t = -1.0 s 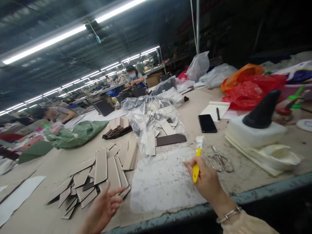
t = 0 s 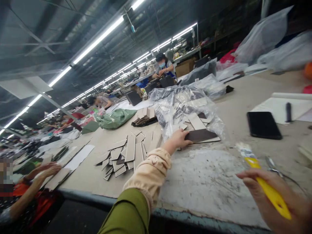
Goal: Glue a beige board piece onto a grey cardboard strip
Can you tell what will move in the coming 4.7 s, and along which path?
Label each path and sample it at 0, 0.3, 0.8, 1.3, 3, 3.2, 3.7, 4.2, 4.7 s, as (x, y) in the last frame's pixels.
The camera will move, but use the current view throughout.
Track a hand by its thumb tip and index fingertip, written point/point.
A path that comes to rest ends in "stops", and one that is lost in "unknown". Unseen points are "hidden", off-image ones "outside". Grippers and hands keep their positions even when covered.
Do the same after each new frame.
yellow-handled glue brush: (265, 184) (284, 183) outside hidden hidden (259, 203) (189, 182) (194, 181) (231, 185)
grey cardboard strip with dark back: (200, 135) (195, 164) (186, 178) (189, 181) (194, 184) stops
left hand: (191, 143)/(188, 133) (184, 168)/(183, 164) (178, 177)/(174, 173) (171, 189)/(176, 184) (167, 194)/(172, 192) stops
right hand: (242, 180)/(243, 172) (276, 181)/(261, 170) unknown

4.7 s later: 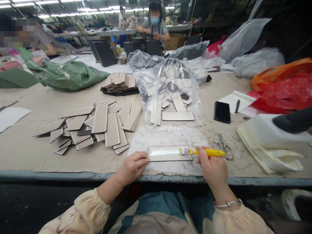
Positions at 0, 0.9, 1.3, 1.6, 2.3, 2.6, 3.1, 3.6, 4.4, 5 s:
yellow-handled glue brush: (202, 152) (170, 154) (195, 154) (212, 156) (169, 153) (189, 152) (199, 156) (204, 158) (210, 160) (224, 157)
right hand: (199, 148)/(197, 159) (167, 151)/(166, 155) (193, 151)/(191, 162) (209, 152)/(206, 161) (166, 151)/(165, 151) (185, 150)/(183, 153) (196, 153)/(193, 154) (201, 155)/(198, 158) (208, 157)/(205, 158) (219, 152)/(215, 151)

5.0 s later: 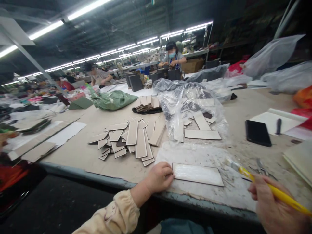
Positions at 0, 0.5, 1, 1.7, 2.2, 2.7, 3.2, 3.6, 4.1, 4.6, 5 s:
yellow-handled glue brush: (266, 185) (253, 181) (249, 180) (246, 179) (248, 177) (254, 178) (237, 175) (236, 176) stops
beige board piece: (157, 131) (157, 131) (159, 131) (155, 134) (190, 164) (206, 168) (197, 171) stops
left hand: (172, 175)/(173, 174) (158, 141)/(154, 137) (157, 141)/(153, 136) (153, 141)/(148, 136) (171, 173)/(173, 162) (168, 171)/(174, 169) (171, 178)/(176, 177) stops
right hand: (258, 178)/(253, 177) (243, 182)/(243, 173) (240, 182)/(239, 173) (237, 180)/(236, 173) (230, 177)/(229, 174) (233, 174)/(239, 179) (220, 174)/(226, 178) (220, 174)/(225, 178) stops

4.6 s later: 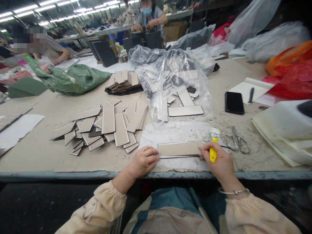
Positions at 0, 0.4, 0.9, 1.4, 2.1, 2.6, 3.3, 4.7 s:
yellow-handled glue brush: (214, 146) (214, 146) (214, 146) (212, 146) (212, 145) (213, 145) (213, 145) (192, 151)
left hand: (157, 159)/(160, 159) (157, 159)/(160, 160) (157, 159)/(160, 159) (157, 159)/(160, 160) (158, 159)/(161, 160) (159, 158)/(161, 159) (158, 159)/(162, 159) (166, 152)/(168, 142)
right hand: (201, 149)/(204, 151) (202, 149)/(205, 151) (201, 148)/(203, 151) (201, 149)/(202, 151) (202, 148)/(202, 151) (202, 148)/(203, 150) (200, 149)/(201, 150) (183, 161)/(186, 156)

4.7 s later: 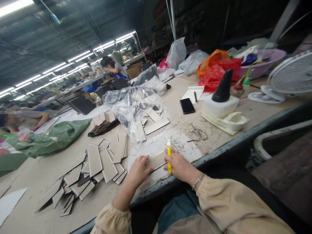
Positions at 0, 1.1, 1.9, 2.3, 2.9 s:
yellow-handled glue brush: (169, 156) (179, 145) (177, 146) (178, 147) (176, 150)
grey cardboard strip with dark back: (157, 161) (162, 171) (161, 173) (163, 182) (164, 186)
beige board piece: (157, 161) (162, 171) (161, 173) (163, 182) (163, 186)
left hand: (151, 167)/(150, 157) (156, 179)/(161, 183) (155, 179)/(163, 182) (151, 182)/(168, 186) (152, 166)/(175, 177)
right hand: (166, 168)/(166, 163) (171, 150)/(175, 152) (170, 155)/(173, 152) (169, 156)/(175, 152) (169, 160)/(171, 161)

